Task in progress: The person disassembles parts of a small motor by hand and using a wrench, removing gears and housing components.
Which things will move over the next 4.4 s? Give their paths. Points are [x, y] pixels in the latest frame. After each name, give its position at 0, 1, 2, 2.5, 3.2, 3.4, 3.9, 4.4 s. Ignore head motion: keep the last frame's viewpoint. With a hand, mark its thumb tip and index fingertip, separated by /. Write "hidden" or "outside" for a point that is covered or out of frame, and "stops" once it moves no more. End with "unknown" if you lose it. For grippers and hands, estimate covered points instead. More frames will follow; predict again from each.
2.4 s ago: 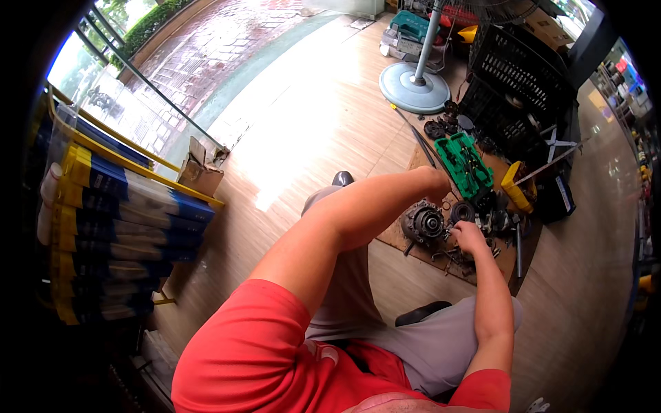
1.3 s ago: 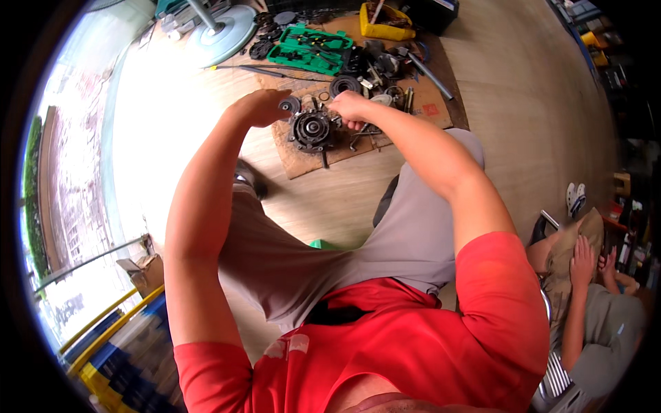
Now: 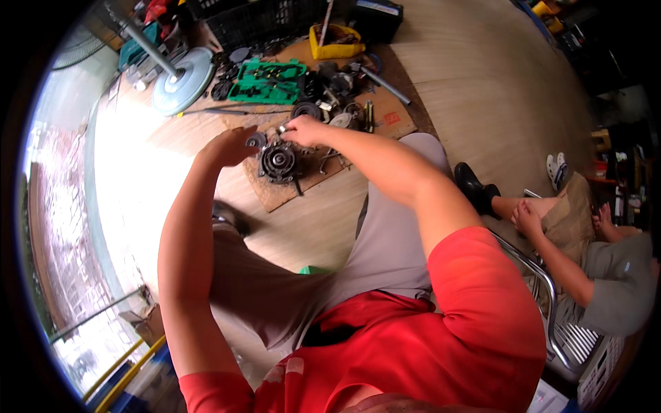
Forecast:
small metal wrench: [282, 129] [303, 146] hidden hidden hidden hidden hidden hidden
left hand: [256, 152]/[254, 126] [261, 151]/[259, 126] [276, 147]/[275, 124] [269, 158]/[272, 139] [272, 159]/[273, 136] [268, 161]/[268, 139] [267, 163]/[265, 139] [289, 172]/[270, 146]
right hand: [279, 140]/[288, 135] [314, 147]/[313, 146] [308, 152]/[308, 148] [306, 156]/[303, 154] [303, 147]/[303, 148] [311, 150]/[303, 148] stops

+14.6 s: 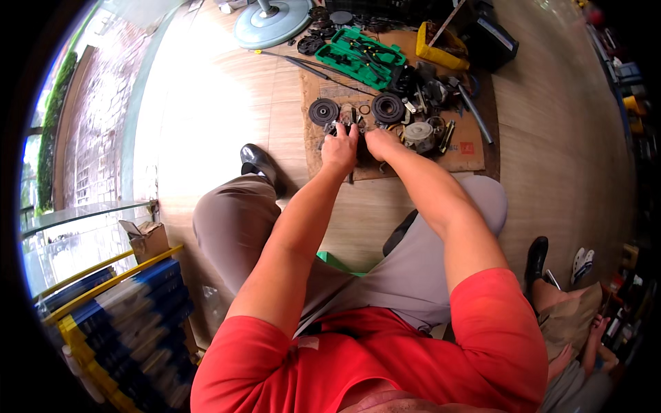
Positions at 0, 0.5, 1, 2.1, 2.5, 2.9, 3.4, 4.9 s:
left hand: [351, 156]/[354, 127] [353, 156]/[355, 127] [348, 154]/[352, 129] [353, 143]/[356, 127] stops

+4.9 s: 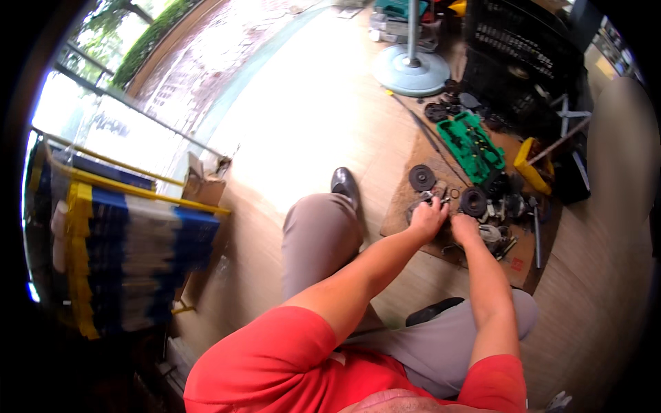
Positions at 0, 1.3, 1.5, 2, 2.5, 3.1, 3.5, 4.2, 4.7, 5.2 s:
left hand: [438, 216]/[444, 207] [426, 231]/[442, 199] [426, 231]/[442, 199] [428, 231]/[441, 200] [427, 232]/[441, 201] [433, 233]/[450, 201] [428, 230]/[443, 201] [430, 225]/[440, 205] [443, 212]/[445, 206] [440, 212]/[444, 205]
right hand: [455, 223]/[456, 224] [448, 225]/[445, 222] [448, 225]/[446, 222] [447, 222]/[445, 220] [447, 220]/[444, 218] [453, 221]/[450, 220] [447, 220]/[445, 220] [452, 224]/[449, 223] [457, 224]/[457, 222] [453, 225]/[457, 222]

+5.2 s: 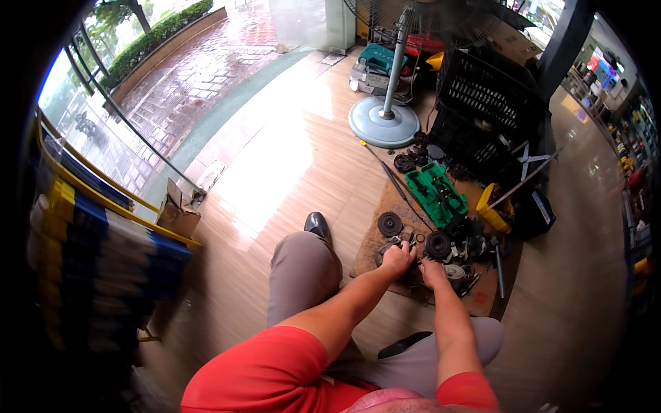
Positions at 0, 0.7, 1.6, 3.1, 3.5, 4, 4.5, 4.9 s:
left hand: [407, 255]/[411, 249] [404, 258]/[410, 248] [396, 273]/[407, 245] [398, 265]/[409, 246] [396, 273]/[409, 246] [397, 272]/[410, 247] [384, 265]/[408, 248] [386, 275]/[410, 262]
right hand: [419, 267]/[423, 264] [418, 267]/[420, 265] [408, 264]/[410, 264] [414, 265]/[412, 266] [416, 265]/[414, 265] [414, 266]/[412, 265] [416, 272]/[420, 272] [407, 274]/[409, 271]

